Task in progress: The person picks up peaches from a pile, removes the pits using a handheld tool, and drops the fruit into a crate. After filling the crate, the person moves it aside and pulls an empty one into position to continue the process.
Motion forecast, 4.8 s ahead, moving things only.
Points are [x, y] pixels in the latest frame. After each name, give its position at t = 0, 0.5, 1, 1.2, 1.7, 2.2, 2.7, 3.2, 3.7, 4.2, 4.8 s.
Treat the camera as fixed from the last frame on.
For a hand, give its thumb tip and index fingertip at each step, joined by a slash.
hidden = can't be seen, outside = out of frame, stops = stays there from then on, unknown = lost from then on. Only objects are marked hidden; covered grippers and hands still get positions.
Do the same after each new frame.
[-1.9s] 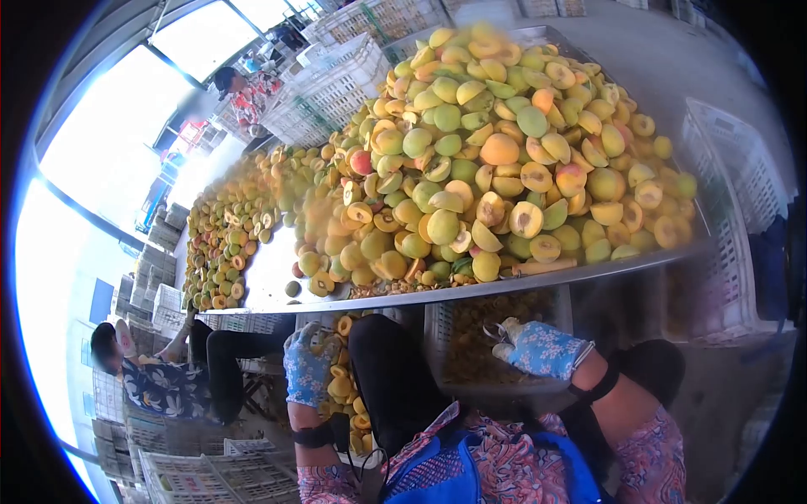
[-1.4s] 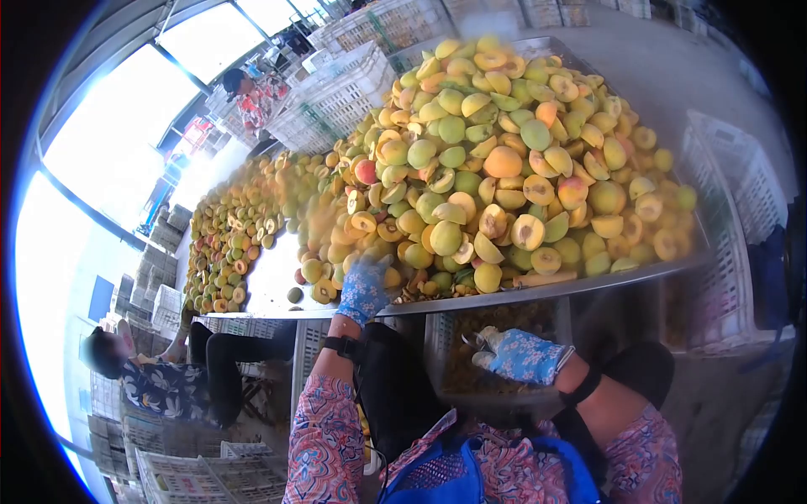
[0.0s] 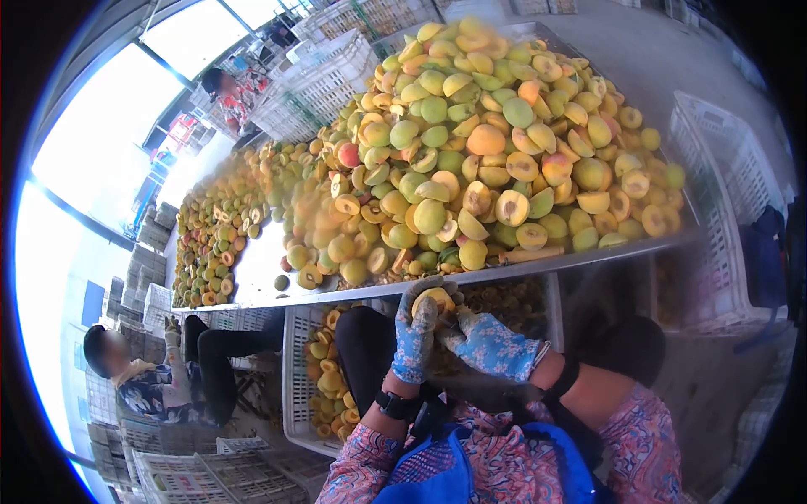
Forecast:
metal pitting tool: [444, 318] [451, 322] [476, 316] [493, 327] [461, 317] [433, 291] [443, 303] [442, 319] [447, 316] [451, 320] [453, 320]
peach half: [432, 302] [440, 304] [386, 318] hidden hidden hidden hidden hidden hidden hidden hidden
peach half: [377, 261] [377, 261] [377, 261] [377, 261] [376, 250] [422, 294] [439, 301] [437, 304] [439, 302] [445, 304] [452, 298]
left hand: [429, 302]/[440, 280] [436, 305]/[445, 282] [365, 304]/[382, 294] [306, 326]/[295, 312] [374, 271]/[375, 250] [411, 283]/[421, 275] [421, 283]/[438, 276] [427, 292]/[441, 284] [425, 305]/[437, 286] [435, 307]/[444, 291] [430, 301]/[451, 288]
right hand: [441, 336]/[449, 322] [449, 329]/[453, 345] [478, 339]/[488, 313] [491, 338]/[502, 311] [467, 332]/[479, 315] [438, 321]/[443, 296] [449, 333]/[459, 309] [441, 335]/[449, 322] [442, 337]/[438, 346] stops

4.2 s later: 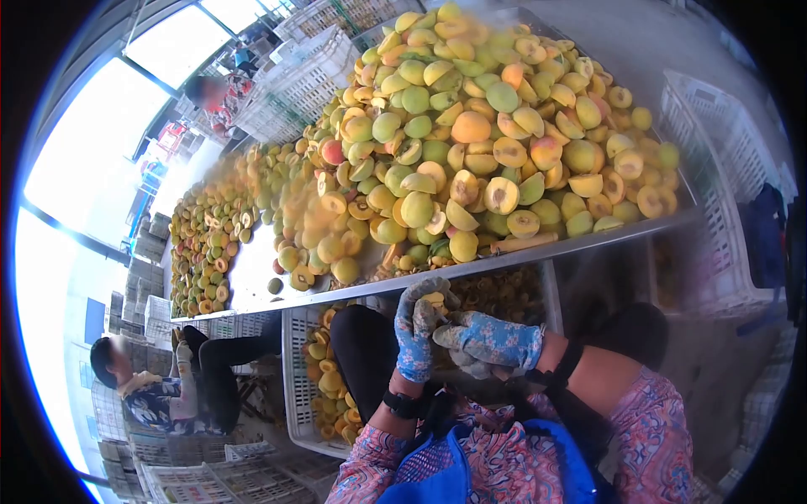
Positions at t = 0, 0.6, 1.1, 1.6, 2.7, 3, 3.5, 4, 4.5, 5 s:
metal pitting tool: [443, 316] [444, 316] [447, 306] hidden [423, 302] [422, 314] [436, 321] [430, 317] [439, 316] [446, 315]
peach half: [432, 301] [438, 295] [444, 287] hidden hidden hidden hidden hidden hidden hidden
peach half: [332, 248] [332, 248] [332, 248] [332, 248] [405, 302] [413, 308] [427, 303] [427, 304] [293, 335] hidden
left hand: [425, 304]/[434, 286] [418, 299]/[441, 282] [423, 285]/[442, 275] [295, 323]/[288, 314] [381, 292]/[402, 271] [395, 295]/[409, 281] [414, 293]/[420, 279] [406, 298]/[422, 281] [303, 325]/[289, 316] [352, 271]/[337, 256]
right hand: [436, 335]/[436, 346] [439, 334]/[436, 340] [442, 326]/[455, 339] [495, 327]/[503, 306] [420, 327]/[427, 306] [430, 338]/[446, 318] [430, 336]/[440, 327] [434, 327]/[437, 348] [478, 331]/[488, 304] [454, 335]/[462, 313]

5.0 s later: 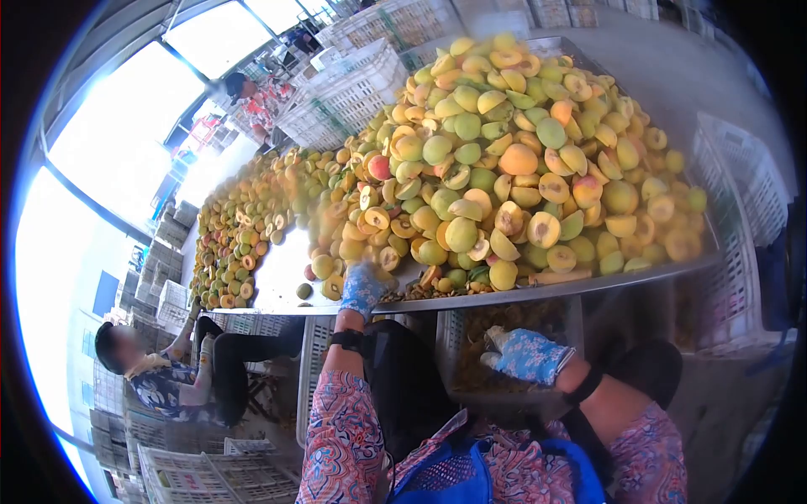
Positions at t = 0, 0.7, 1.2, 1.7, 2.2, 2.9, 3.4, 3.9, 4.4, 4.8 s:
metal pitting tool: [480, 339] [463, 329] [460, 339] [465, 346] [479, 334] [478, 334] [509, 334] [498, 341] [471, 315] [469, 321]
peach half: [377, 272] [446, 329] [460, 334] [462, 338] [474, 320] [485, 323] [417, 343] hidden hidden hidden
peach half: [434, 252] [434, 252] [434, 252] [434, 252] [434, 252] [434, 252] [434, 252] [433, 245] [429, 300] [457, 326]
left hand: [389, 287]/[375, 270] [417, 310]/[449, 302] [433, 313]/[459, 304] [443, 321]/[466, 321] [451, 302]/[475, 302] [457, 295]/[485, 301] [392, 314]/[422, 315] [447, 264]/[426, 217] [407, 274]/[435, 281] [444, 291]/[472, 309]
right hand: [486, 359]/[495, 338] [460, 357]/[473, 337] [463, 359]/[473, 344] [464, 359]/[471, 374] [473, 349]/[477, 365] [481, 351]/[484, 365] [505, 355]/[516, 343] [492, 357]/[503, 342] [472, 346]/[478, 323] [469, 350]/[483, 330]

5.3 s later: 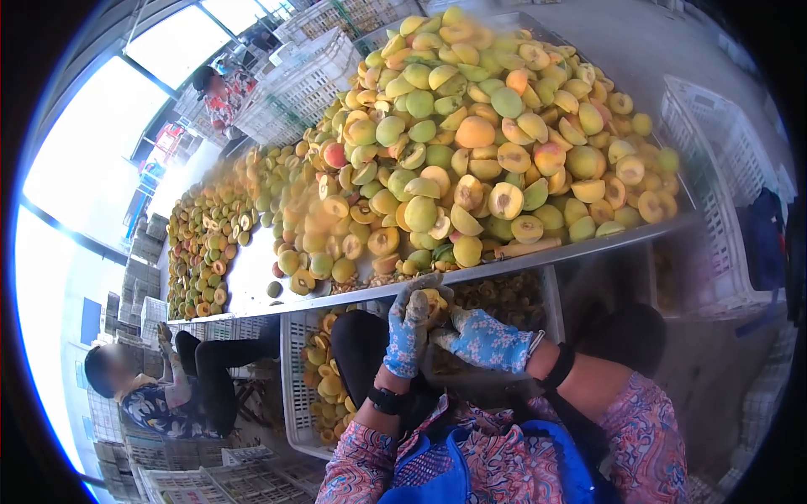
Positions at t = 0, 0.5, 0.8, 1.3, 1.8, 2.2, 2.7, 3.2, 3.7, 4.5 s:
metal pitting tool: [443, 316] [445, 312] [479, 326] [457, 306] [431, 282] [435, 294] [446, 307] [454, 300] [478, 320] [438, 291]
peach half: [431, 304] [441, 299] [354, 325] hidden hidden hidden hidden hidden hidden hidden
peach half: [383, 241] [383, 241] [383, 241] [385, 237] [397, 275] [426, 291] [440, 287] [407, 299] hidden hidden
peach half: [422, 188] [422, 188] [422, 188] [422, 188] [422, 188] [422, 188] [422, 188] [422, 188] [422, 188] [409, 268]
left hand: [417, 294]/[435, 278] [415, 283]/[444, 272] [327, 305]/[352, 298] [392, 242]/[371, 227] [394, 268]/[397, 254] [407, 276]/[422, 265] [422, 285]/[432, 268] [384, 280]/[396, 268] [346, 285]/[332, 266] [388, 250]/[410, 239]
right hand: [435, 332]/[442, 317] [444, 328]/[453, 341] [483, 342]/[488, 323] [469, 340]/[475, 321] [432, 319]/[438, 295] [438, 326]/[450, 309] [440, 325]/[450, 341] [455, 312]/[461, 332] [476, 337]/[483, 312] [447, 321]/[453, 287]

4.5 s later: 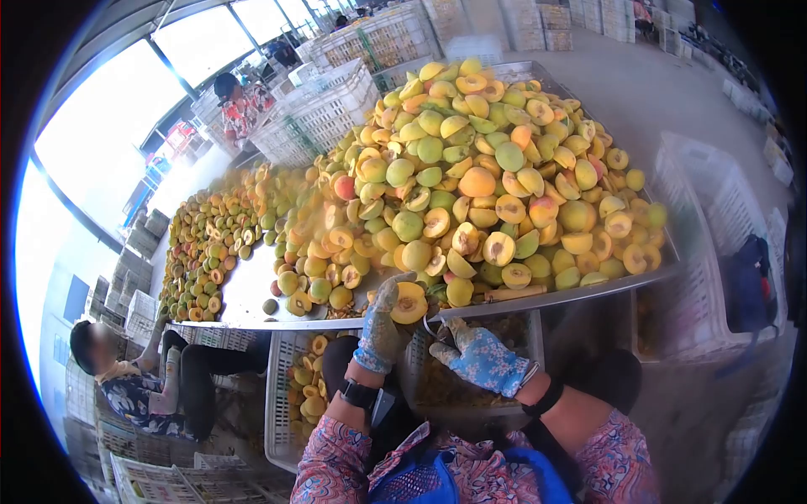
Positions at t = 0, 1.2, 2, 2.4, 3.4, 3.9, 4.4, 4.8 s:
metal pitting tool: [430, 325] [441, 344] [437, 353] [454, 358] [442, 340] [435, 330] [438, 342] [436, 353]
peach half: [406, 302] [429, 324] [436, 327] hidden hidden hidden hidden hidden
peach half: hidden hidden hidden hidden [399, 267] [425, 328] [430, 335] [430, 333]
left hand: [389, 284]/[410, 276] [421, 325]/[426, 303] [410, 314]/[436, 305] [286, 349]/[286, 342] [404, 277]/[401, 257] [411, 314]/[426, 301] [415, 319]/[428, 309] [413, 321]/[430, 313]
right hand: [436, 353]/[444, 323] [431, 364]/[431, 365] [444, 357]/[449, 372] [455, 380]/[459, 351] [457, 381]/[467, 360] [437, 359]/[450, 339] [431, 364]/[440, 351] [431, 364]/[430, 346]

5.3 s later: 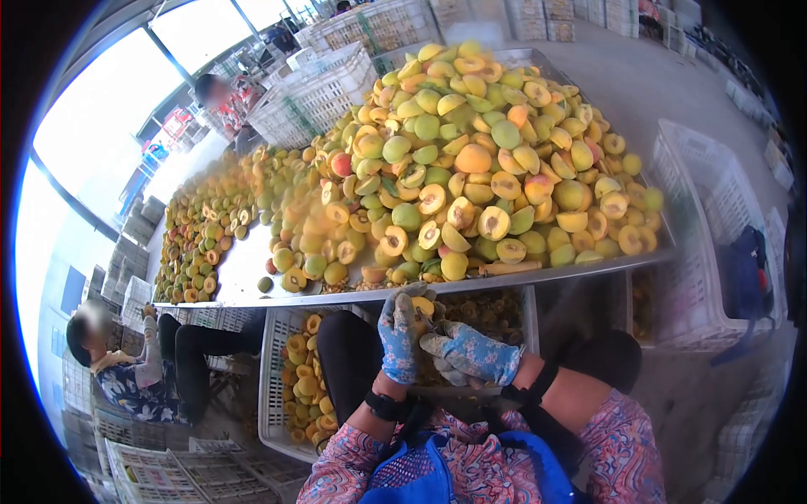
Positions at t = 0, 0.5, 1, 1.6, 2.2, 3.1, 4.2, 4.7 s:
metal pitting tool: [430, 324] [434, 324] [432, 328] [430, 317] [434, 320] hidden [460, 343] [440, 323]
left hand: [404, 295]/[421, 287] [407, 295]/[424, 289] [411, 293]/[431, 297] [403, 287]/[430, 291] [410, 297]/[420, 286] [421, 298]/[432, 292] [280, 337]/[281, 334] [376, 269]/[371, 257]
right hand: [425, 340]/[424, 344] [422, 339]/[428, 334] [427, 353]/[433, 352] [425, 343]/[435, 329] [427, 337]/[430, 349] [426, 347]/[432, 358] [456, 358]/[467, 337] [436, 341]/[447, 320]

